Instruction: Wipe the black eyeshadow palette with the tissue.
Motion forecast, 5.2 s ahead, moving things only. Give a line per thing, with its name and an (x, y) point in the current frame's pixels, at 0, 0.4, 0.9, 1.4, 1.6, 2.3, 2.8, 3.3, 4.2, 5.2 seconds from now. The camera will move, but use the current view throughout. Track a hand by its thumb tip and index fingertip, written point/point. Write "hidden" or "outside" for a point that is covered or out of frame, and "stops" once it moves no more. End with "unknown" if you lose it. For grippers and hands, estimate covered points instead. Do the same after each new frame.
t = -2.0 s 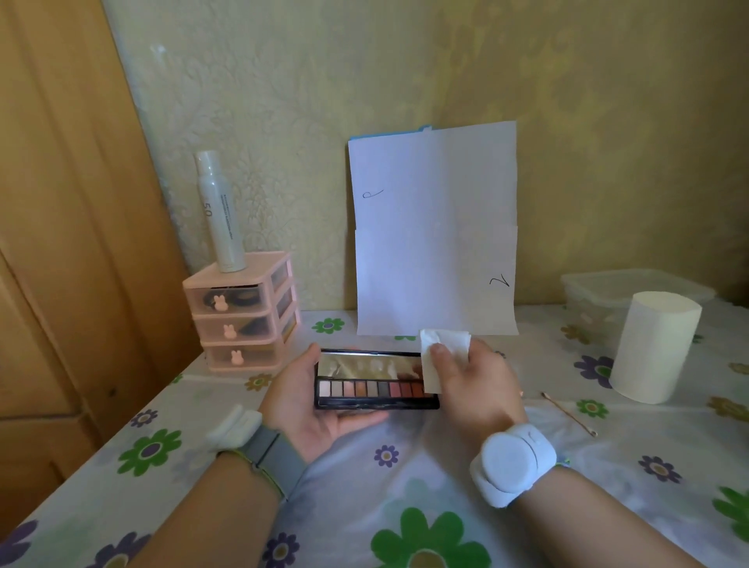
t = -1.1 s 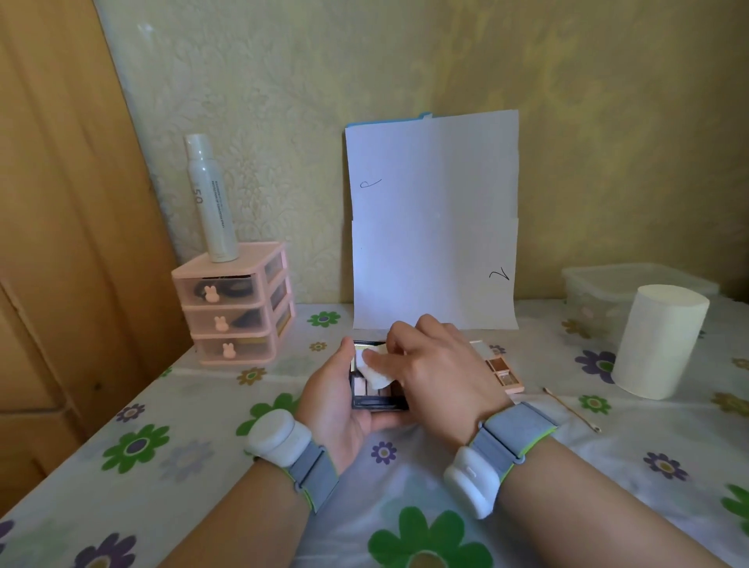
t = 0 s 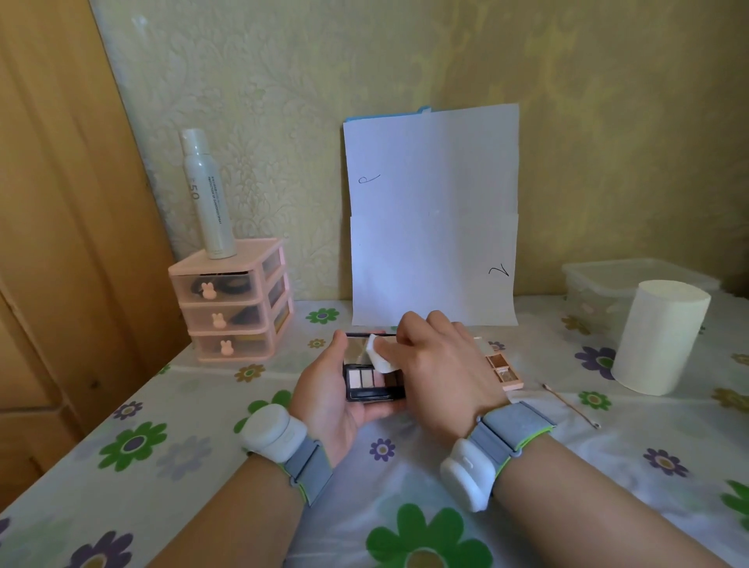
black eyeshadow palette: (387, 377) (390, 377) (379, 363) (380, 364) (380, 382) (385, 366) (374, 373) (378, 356) (385, 352) (383, 352)
white tissue: (380, 354) (385, 353) (396, 343) (392, 354) (369, 356) (393, 341) (381, 349) (395, 342) (426, 335) (412, 331)
left hand: (345, 332)/(389, 343) (344, 332)/(391, 341) (335, 326)/(379, 333) (336, 326)/(378, 335) (333, 328)/(381, 336) (336, 326)/(379, 334) (328, 325)/(372, 331) (323, 322)/(367, 328) (327, 318)/(367, 327) (326, 316)/(367, 325)
right hand: (405, 374)/(395, 362) (416, 362)/(391, 355) (423, 371)/(407, 362) (422, 379)/(398, 368) (399, 378)/(373, 368) (423, 371)/(406, 360) (415, 374)/(391, 363) (431, 365)/(401, 359) (457, 363)/(428, 347) (446, 364)/(420, 344)

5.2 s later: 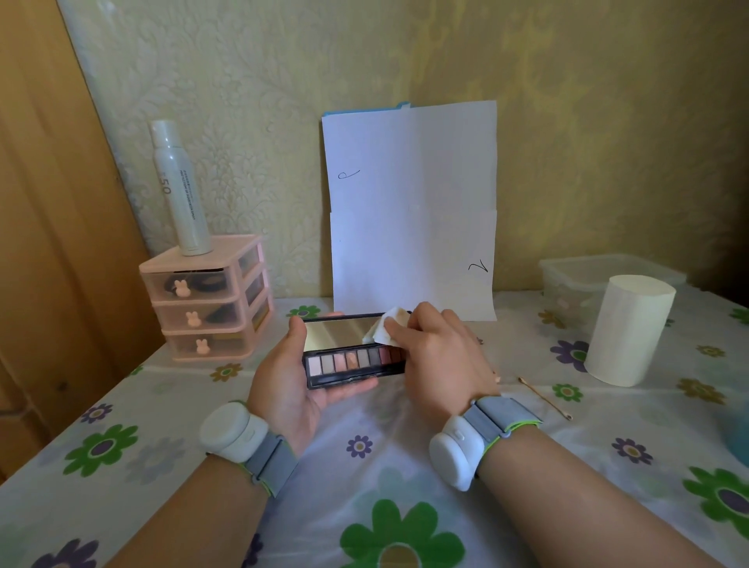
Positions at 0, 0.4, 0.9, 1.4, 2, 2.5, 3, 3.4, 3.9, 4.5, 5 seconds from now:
black eyeshadow palette: (360, 348) (360, 348) (356, 349) (351, 373) (362, 348) (363, 351) (357, 349) (354, 368) (353, 371) (351, 357) (340, 371)
white tissue: (390, 327) (398, 328) (396, 335) (336, 345) (411, 323) (408, 327) (397, 333) (342, 340) (339, 346) (366, 341) (388, 338)
left hand: (302, 312)/(344, 321) (300, 313)/(344, 323) (295, 313)/(340, 321) (307, 318)/(354, 324) (304, 312)/(348, 318) (305, 313)/(347, 319) (305, 313)/(344, 318) (312, 319)/(354, 322) (310, 320)/(354, 323) (301, 319)/(340, 326) (291, 331)/(312, 349)
right hand: (423, 358)/(398, 339) (431, 355)/(402, 342) (430, 355)/(401, 345) (375, 362)/(344, 351) (437, 358)/(416, 333) (438, 355)/(415, 332) (434, 355)/(404, 338) (378, 362)/(353, 350) (371, 359)/(347, 354) (397, 359)/(371, 357) (402, 329)/(387, 338)

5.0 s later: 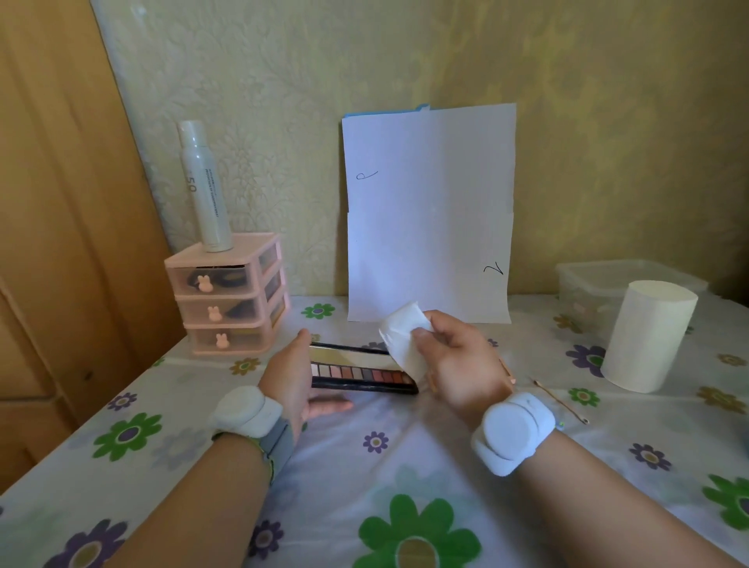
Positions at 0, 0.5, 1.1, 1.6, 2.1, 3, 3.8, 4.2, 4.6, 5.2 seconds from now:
black eyeshadow palette: (359, 368) (350, 383) (385, 390) (385, 390) (385, 390) (354, 363) (360, 346) (360, 347) (356, 352) (348, 352)
white tissue: (405, 337) (400, 354) (394, 356) (381, 365) (391, 352) (395, 360) (345, 371) stops
left hand: (309, 327)/(328, 346) (314, 356)/(302, 378) (369, 359)/(386, 360) (369, 367)/(373, 362) (367, 354)/(369, 357) (310, 331)/(326, 343) (323, 323)/(355, 333) (332, 325)/(351, 337) (319, 322)/(348, 323) (310, 323)/(344, 321)
right hand: (419, 329)/(404, 337) (409, 348)/(388, 343) (408, 352)/(391, 347) (405, 356)/(374, 349) (392, 349)/(392, 354) (402, 355)/(399, 359) (354, 375)/(348, 366) (350, 379)/(347, 374) (361, 380)/(347, 377) (354, 377)/(349, 363)

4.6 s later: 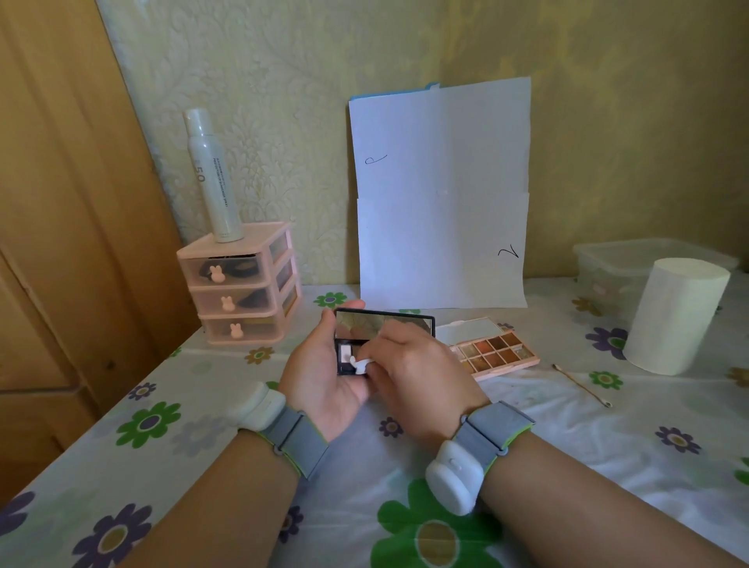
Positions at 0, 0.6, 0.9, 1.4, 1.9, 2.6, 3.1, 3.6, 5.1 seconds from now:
white tissue: (360, 364) (360, 359) (373, 354) (384, 361) (370, 364) (399, 355) (409, 349) (400, 351) (408, 348)
right hand: (377, 366)/(363, 362) (371, 363)/(364, 349) (389, 357)/(378, 351) (403, 367)/(387, 360) (390, 369)/(374, 366) (426, 365)/(405, 357) (432, 354)/(410, 345) (424, 361)/(401, 351) (432, 357)/(409, 348)

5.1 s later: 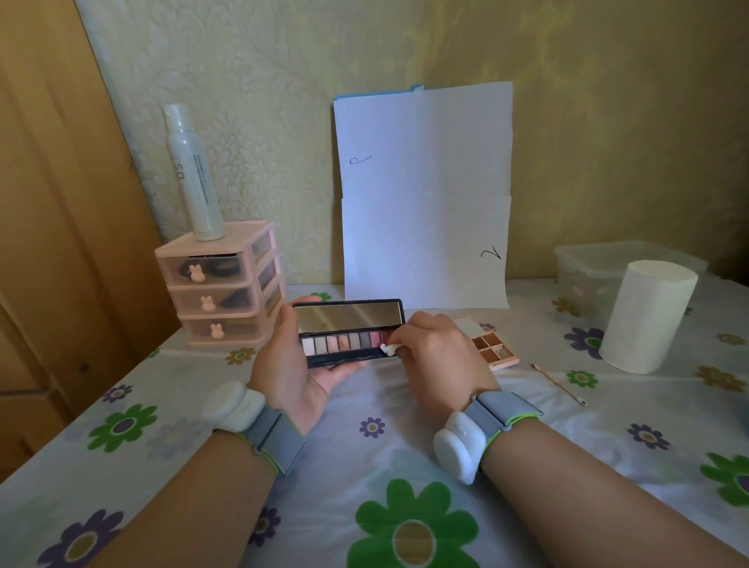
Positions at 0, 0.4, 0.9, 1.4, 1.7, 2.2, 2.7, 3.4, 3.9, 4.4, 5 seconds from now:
white tissue: (390, 349) (388, 350) (400, 348) (398, 349) (406, 340) (395, 340) (383, 344) (361, 350) (365, 348) stops
right hand: (413, 357)/(390, 349) (413, 359)/(390, 352) (423, 350)/(401, 342) (421, 352)/(399, 343) (425, 344)/(412, 333) (416, 347)/(398, 337) (398, 347)/(381, 341) (377, 353)/(363, 351) (382, 350)/(368, 346) (389, 347)/(367, 344) (385, 341)/(368, 336)

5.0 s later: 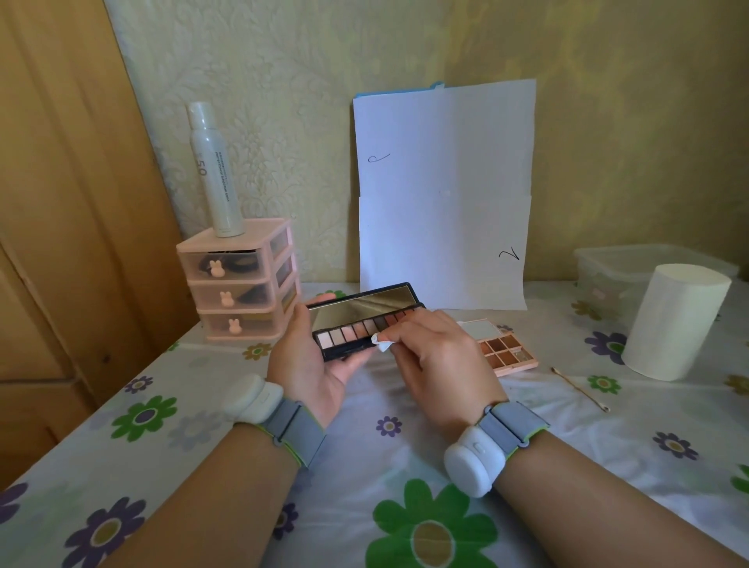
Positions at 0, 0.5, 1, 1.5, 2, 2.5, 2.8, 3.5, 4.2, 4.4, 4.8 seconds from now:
black eyeshadow palette: (365, 322) (378, 323) (379, 324) (384, 326) (385, 327) (369, 330) (363, 330) (360, 332) (357, 351) (360, 361) (370, 366)
white tissue: (382, 342) (352, 364) (344, 367) (342, 374) (344, 371) (382, 356) (419, 345) (405, 346) (436, 335) (437, 333) (455, 323)
left hand: (318, 304)/(338, 300) (327, 302)/(344, 302) (328, 304)/(350, 303) (341, 303)/(349, 313) (335, 306)/(348, 316) (329, 305)/(346, 303) (318, 309)/(336, 303) (318, 311)/(333, 306) (329, 333)/(333, 326) (328, 357)/(332, 336) (336, 368)/(344, 338)
right hand: (402, 339)/(385, 334) (376, 357)/(354, 354) (375, 369)/(349, 363) (368, 372)/(340, 364) (373, 373)/(345, 366) (416, 363)/(385, 353) (451, 359)/(420, 346) (431, 350)/(407, 343) (451, 335)/(439, 333) (453, 334)/(440, 332) (472, 329)/(454, 323)

